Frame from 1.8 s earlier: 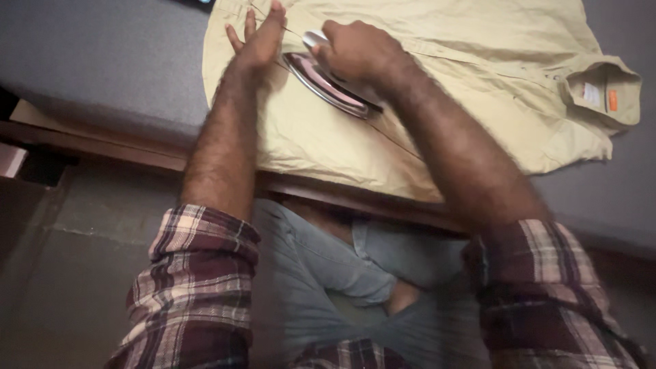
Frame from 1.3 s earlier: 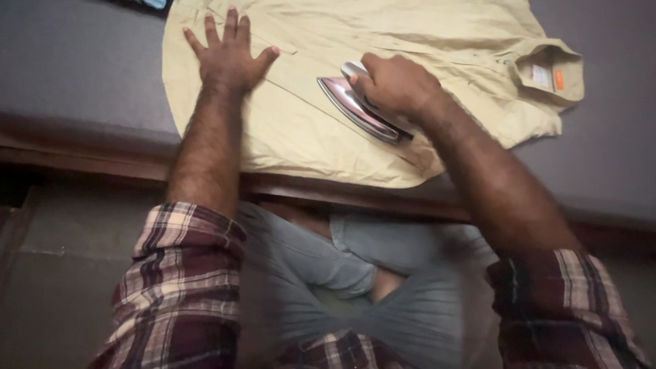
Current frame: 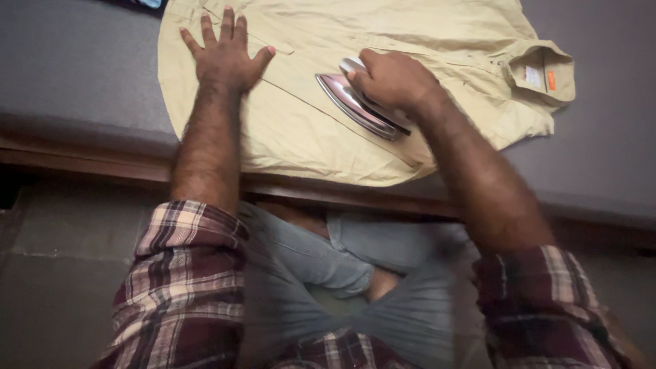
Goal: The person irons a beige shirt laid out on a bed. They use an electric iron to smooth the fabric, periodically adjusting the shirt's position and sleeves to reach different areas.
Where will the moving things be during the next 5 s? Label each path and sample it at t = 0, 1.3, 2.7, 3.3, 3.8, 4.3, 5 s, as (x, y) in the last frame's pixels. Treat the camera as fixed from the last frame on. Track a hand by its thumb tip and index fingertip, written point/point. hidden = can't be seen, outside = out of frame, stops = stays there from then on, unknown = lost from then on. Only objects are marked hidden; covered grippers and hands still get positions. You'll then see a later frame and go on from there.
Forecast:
electric iron: (362, 100) (265, 75) (390, 112) (380, 107) (337, 80) (330, 74) (398, 106)
left hand: (271, 49)/(239, 15) (211, 21)/(223, 22) (261, 53)/(236, 20) (264, 56)/(238, 18) (266, 58)/(245, 21) (260, 54)/(253, 30) (258, 50)/(250, 26)
right hand: (354, 73)/(367, 69) (245, 44)/(259, 37) (384, 86)/(396, 81) (372, 79)/(385, 76) (328, 48)/(341, 44) (321, 41)/(335, 40) (397, 74)/(412, 72)

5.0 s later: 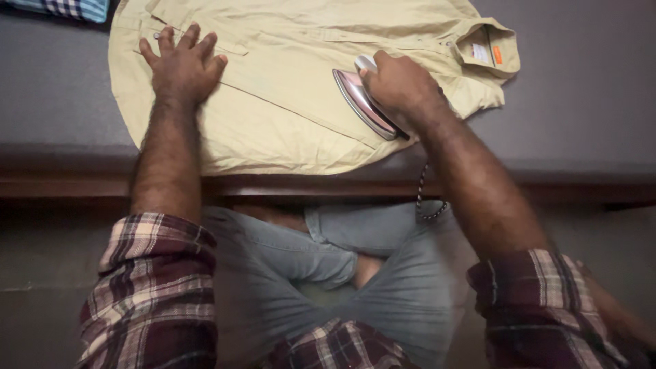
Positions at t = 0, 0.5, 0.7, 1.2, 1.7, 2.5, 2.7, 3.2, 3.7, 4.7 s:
electric iron: (368, 100) (354, 89) (342, 78) (303, 65) (286, 58) (368, 75) (387, 80) (406, 85) (376, 76) (334, 65)
right hand: (363, 69)/(378, 66) (345, 56)/(360, 52) (331, 46)/(346, 41) (289, 34)/(302, 29) (271, 24)/(285, 20) (360, 44)/(371, 40) (380, 50)/(390, 43) (402, 56)/(416, 53) (371, 49)/(384, 44) (323, 34)/(337, 25)

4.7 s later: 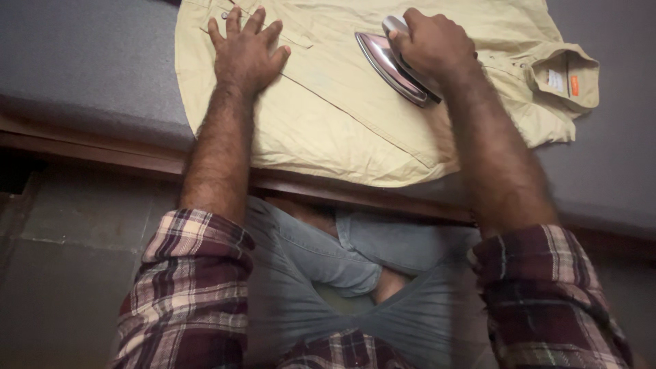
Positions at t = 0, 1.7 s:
electric iron: (398, 66) (337, 40)
left hand: (286, 51)/(277, 22) (283, 47)/(263, 13)
right hand: (393, 33)/(407, 25) outside/(339, 2)

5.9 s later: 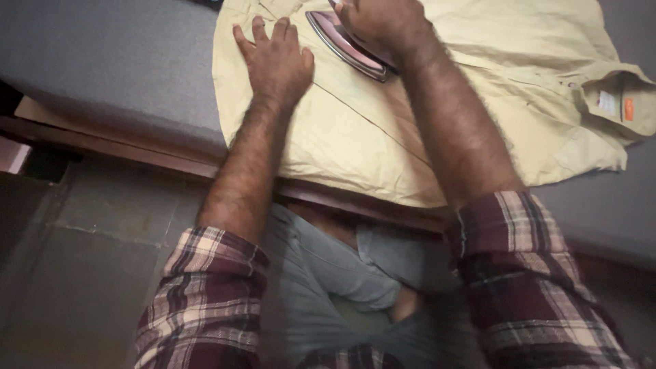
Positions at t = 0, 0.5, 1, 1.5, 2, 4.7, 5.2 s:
electric iron: (351, 42) (387, 62) (439, 83) (492, 104) (527, 117) hidden hidden
right hand: (340, 6)/(351, 2) (379, 27)/(392, 21) (436, 50)/(451, 47) (496, 73)/(506, 67) (536, 87)/(551, 87) unknown

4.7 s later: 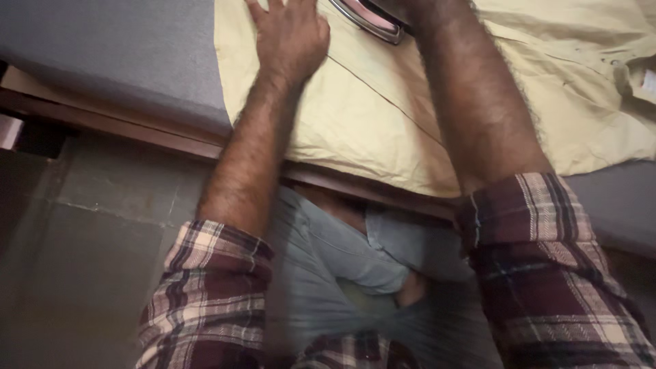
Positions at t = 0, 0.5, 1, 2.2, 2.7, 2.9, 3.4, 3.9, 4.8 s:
electric iron: hidden hidden (436, 49) (503, 103) (414, 64) (398, 56) (425, 84) (483, 123) (421, 91)

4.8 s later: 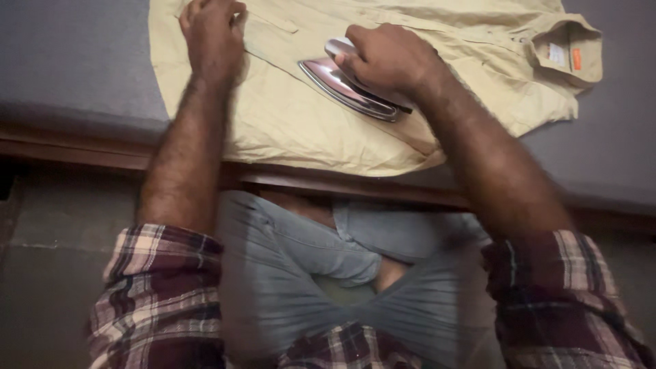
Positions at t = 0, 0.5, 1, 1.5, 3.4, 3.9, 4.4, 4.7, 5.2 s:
electric iron: (352, 85) (285, 69) (253, 65) (291, 77) hidden hidden (371, 93) (412, 104) (404, 99)
left hand: (241, 17)/(243, 12) (203, 27)/(209, 18) (201, 29)/(200, 18) (204, 25)/(200, 15) unknown
right hand: (340, 56)/(354, 46) (261, 37)/(278, 30) (226, 33)/(248, 23) (269, 47)/(290, 39) unknown

